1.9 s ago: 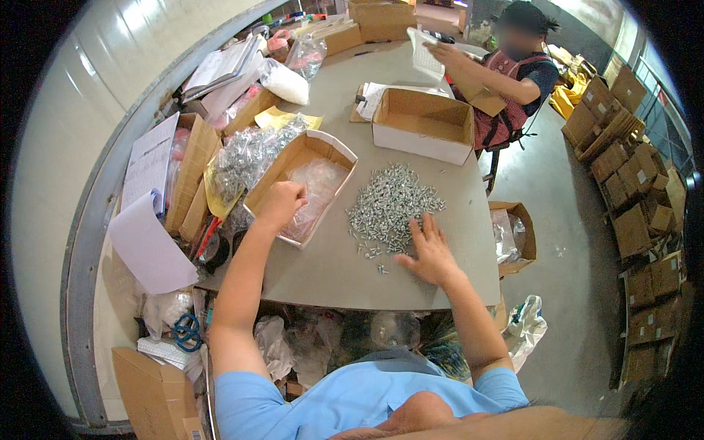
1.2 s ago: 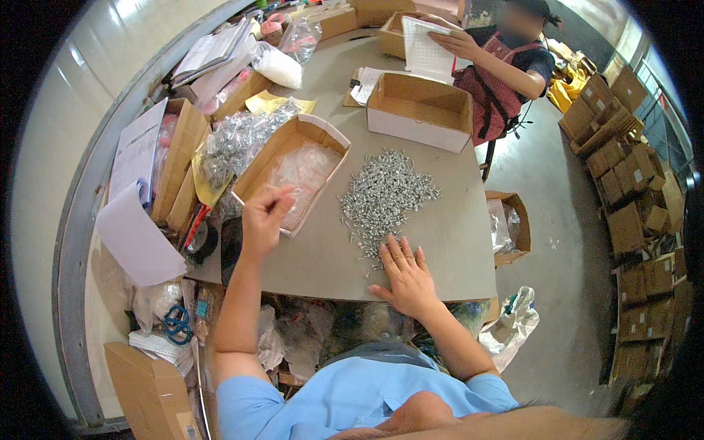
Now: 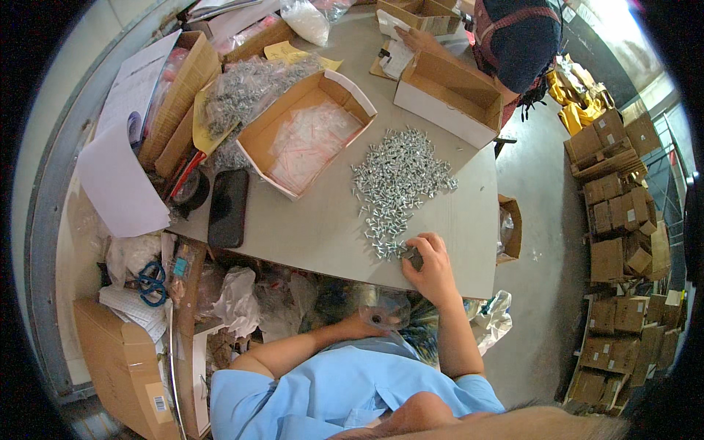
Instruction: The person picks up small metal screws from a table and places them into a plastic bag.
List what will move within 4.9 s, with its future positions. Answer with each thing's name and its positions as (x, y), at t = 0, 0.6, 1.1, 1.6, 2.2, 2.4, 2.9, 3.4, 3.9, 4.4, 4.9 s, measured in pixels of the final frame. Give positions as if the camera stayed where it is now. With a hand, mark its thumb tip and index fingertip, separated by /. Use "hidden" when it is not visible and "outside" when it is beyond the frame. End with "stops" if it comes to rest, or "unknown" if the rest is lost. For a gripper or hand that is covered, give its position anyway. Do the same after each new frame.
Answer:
right hand: (408, 260)/(412, 243) (410, 262)/(407, 248) (399, 285)/(397, 275) (404, 260)/(406, 250) (393, 248)/(394, 237) (393, 247)/(392, 237) (401, 260)/(402, 246) (397, 293)/(394, 282) (384, 266)/(387, 257) (387, 257)/(391, 241) (392, 270)/(395, 261)

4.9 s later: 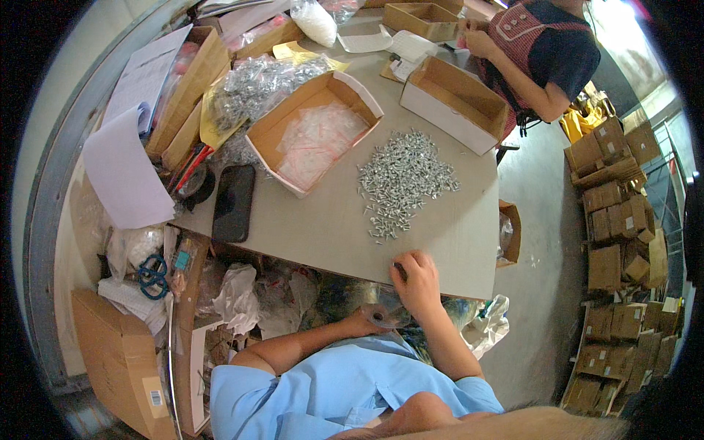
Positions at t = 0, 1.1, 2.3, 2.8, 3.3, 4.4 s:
small clear zip bag: (385, 311) (361, 304) hidden hidden hidden hidden
small clear zip bag: hidden hidden hidden (314, 128) (300, 123) (357, 309)
left hand: (391, 331)/(386, 322) (363, 327)/(367, 299) (321, 140)/(321, 137) (318, 127)/(314, 123) (302, 113)/(300, 110) (351, 324)/(345, 315)
right hand: (395, 269)/(398, 260) (365, 320)/(363, 309) (409, 273)/(414, 270) (411, 274)/(414, 269) (401, 238)/(392, 215) (395, 230)/(392, 224)

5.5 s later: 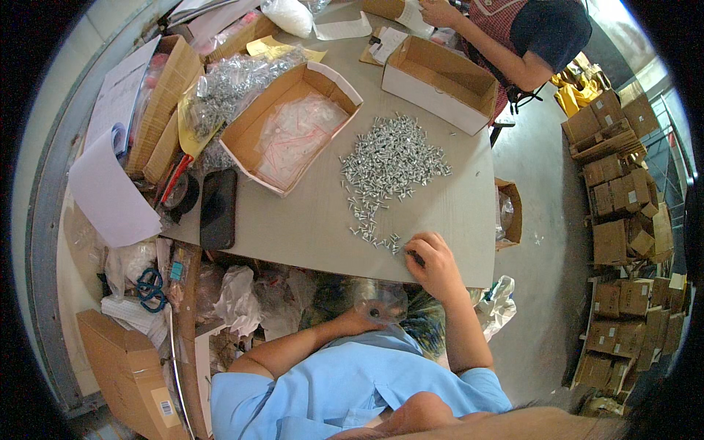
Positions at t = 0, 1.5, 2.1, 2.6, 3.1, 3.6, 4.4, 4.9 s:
small clear zip bag: (381, 305) (382, 308) (384, 308) (384, 308) (385, 307) (385, 305) (376, 305) (343, 307)
left hand: (388, 329)/(386, 321) (387, 329)/(389, 318) (387, 330)/(388, 315) (389, 328)/(391, 313) (390, 328)/(391, 310) (389, 329)/(389, 316) (387, 319)/(384, 311) (350, 338)/(364, 307)
right hand: (411, 258)/(409, 247) (395, 284)/(393, 273) (394, 273)/(392, 264) (377, 247)/(376, 237) (373, 247)/(379, 232) (363, 244)/(370, 233) (382, 279)/(386, 275) (348, 327)/(340, 316)

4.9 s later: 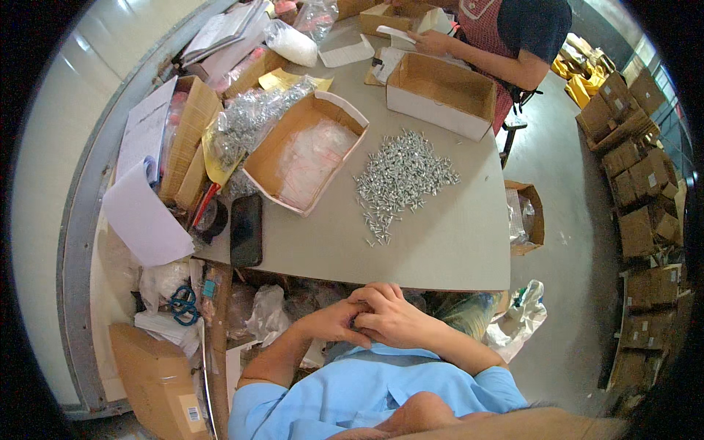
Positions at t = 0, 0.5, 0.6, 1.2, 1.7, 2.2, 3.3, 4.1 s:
small clear zip bag: (363, 316) (386, 308) (386, 311) (250, 135) hidden hidden hidden hidden
small clear zip bag: hidden hidden hidden hidden (311, 151) (311, 206) (403, 317) (406, 316)
left hand: (370, 345)/(384, 315) (380, 300)/(378, 296) (382, 305)/(379, 300) (276, 132)/(273, 127) (312, 150)/(309, 145) (314, 201)/(315, 202) (402, 338)/(403, 323) (413, 339)/(410, 325)
right hand: (368, 334)/(360, 323) (388, 307)/(391, 297) (389, 311)/(392, 300) (410, 281)/(416, 277) (410, 274)/(410, 264) (400, 254)/(385, 231) (413, 266)/(414, 254) (417, 272)/(417, 263)

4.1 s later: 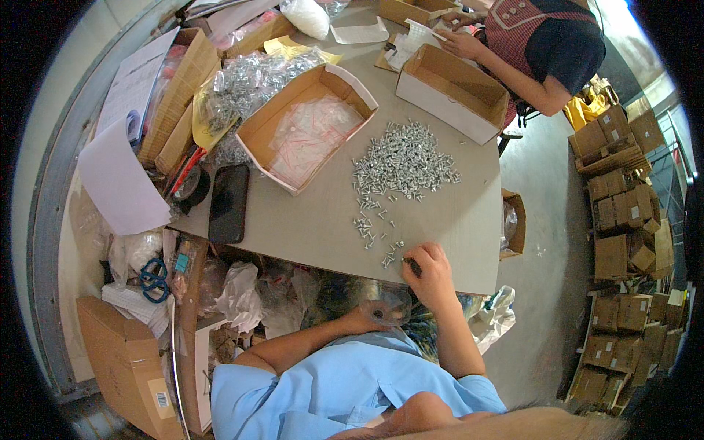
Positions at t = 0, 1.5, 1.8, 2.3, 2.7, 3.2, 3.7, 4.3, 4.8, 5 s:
small clear zip bag: (385, 308) (389, 308) (390, 309) (390, 308) (391, 306) (391, 309) (381, 306) (350, 309) (377, 306) (375, 302)
left hand: (390, 332)/(388, 318) (392, 329)/(390, 316) (392, 330)/(391, 319) (392, 330)/(393, 319) (395, 330)/(396, 315) (394, 329)/(393, 319) (392, 321)/(388, 314) (360, 336)/(370, 300) (375, 295)/(373, 289) (365, 281)/(363, 276)
right hand: (406, 267)/(407, 258) (391, 266)/(393, 255) (385, 279)/(386, 269) (370, 248)/(379, 237) (379, 269)/(382, 260) (380, 258)/(384, 249) (390, 285)/(392, 279) (359, 324)/(356, 316) (384, 302)/(389, 296) (386, 299)/(390, 294)

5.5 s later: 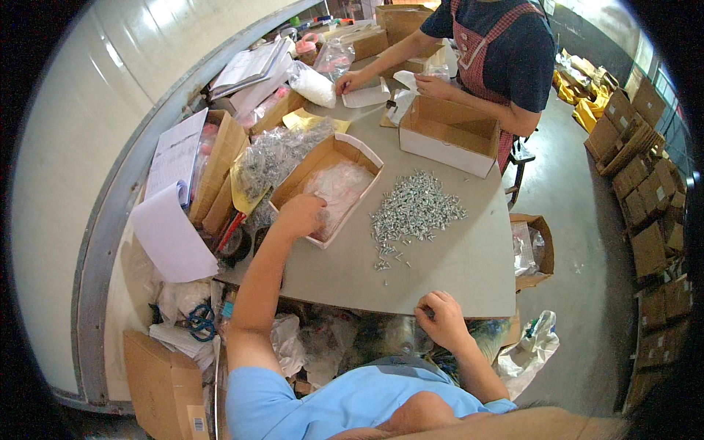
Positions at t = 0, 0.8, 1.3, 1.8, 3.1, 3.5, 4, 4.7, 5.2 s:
small clear zip bag: (322, 216) (318, 187) (351, 282) (373, 309) (417, 347) (422, 347) stops
left hand: (320, 210)/(320, 202) (323, 191)/(313, 179) (349, 276)/(326, 276) (364, 307)/(367, 303) (424, 365)/(426, 351) stops
right hand: (421, 312)/(424, 309) (374, 292)/(374, 258) (415, 299)/(432, 263) (431, 307)/(439, 270) (421, 294)/(425, 280) (417, 297)/(419, 286) (407, 280)/(409, 270) (407, 263)/(412, 245) (389, 281)/(392, 272)

